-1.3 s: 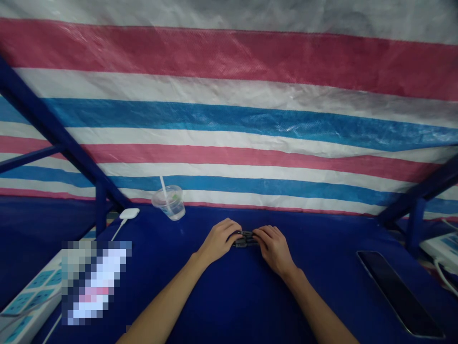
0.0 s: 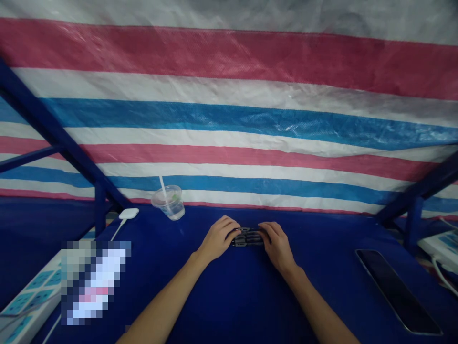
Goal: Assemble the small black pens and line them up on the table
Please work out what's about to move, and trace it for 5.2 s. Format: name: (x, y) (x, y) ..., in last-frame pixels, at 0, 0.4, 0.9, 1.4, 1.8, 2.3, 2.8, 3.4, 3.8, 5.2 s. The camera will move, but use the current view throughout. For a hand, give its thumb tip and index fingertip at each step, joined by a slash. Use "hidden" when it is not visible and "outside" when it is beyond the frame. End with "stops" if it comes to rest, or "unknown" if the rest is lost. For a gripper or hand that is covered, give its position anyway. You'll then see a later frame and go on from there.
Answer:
left hand: (240, 231)/(242, 230) (242, 234)/(243, 236) (243, 236)/(245, 229) (241, 234)/(240, 234) (238, 233)/(240, 234) (240, 233)/(242, 233) (241, 235)/(243, 235) (236, 226)/(237, 227) (238, 227)/(239, 229) (246, 249)/(249, 227)
right hand: (261, 231)/(256, 226) (256, 234)/(253, 235) (254, 235)/(252, 235) (253, 236)/(251, 236) (254, 234)/(251, 235) (254, 235)/(250, 235) (255, 236)/(251, 235) (279, 215)/(264, 220) (275, 219)/(267, 228) (250, 247)/(248, 228)

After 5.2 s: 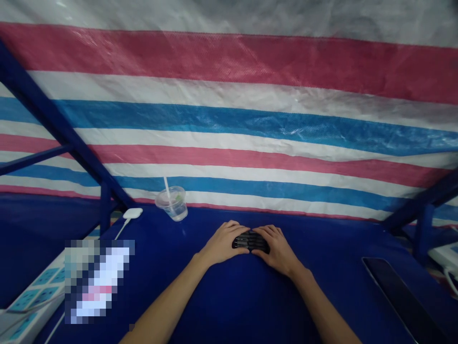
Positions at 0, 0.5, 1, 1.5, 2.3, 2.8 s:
left hand: (248, 252)/(252, 230) (247, 252)/(253, 232) (248, 252)/(253, 233) (244, 235)/(246, 233) stops
right hand: (253, 251)/(251, 231) (254, 250)/(253, 237) (253, 251)/(252, 248) (261, 237)/(257, 237) stops

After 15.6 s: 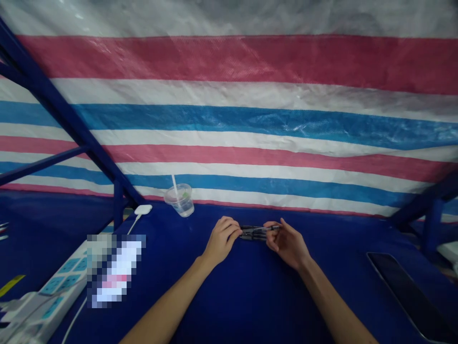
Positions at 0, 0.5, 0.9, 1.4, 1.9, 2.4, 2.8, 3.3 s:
left hand: (241, 229)/(242, 233) (240, 229)/(240, 232) (236, 223)/(237, 221) (243, 230)/(246, 221) (248, 241)/(249, 221) (248, 240)/(251, 222) stops
right hand: (281, 216)/(264, 227) (276, 220)/(266, 231) (268, 222)/(267, 222) (271, 224)/(269, 224) (259, 237)/(261, 222) (258, 241)/(257, 224) stops

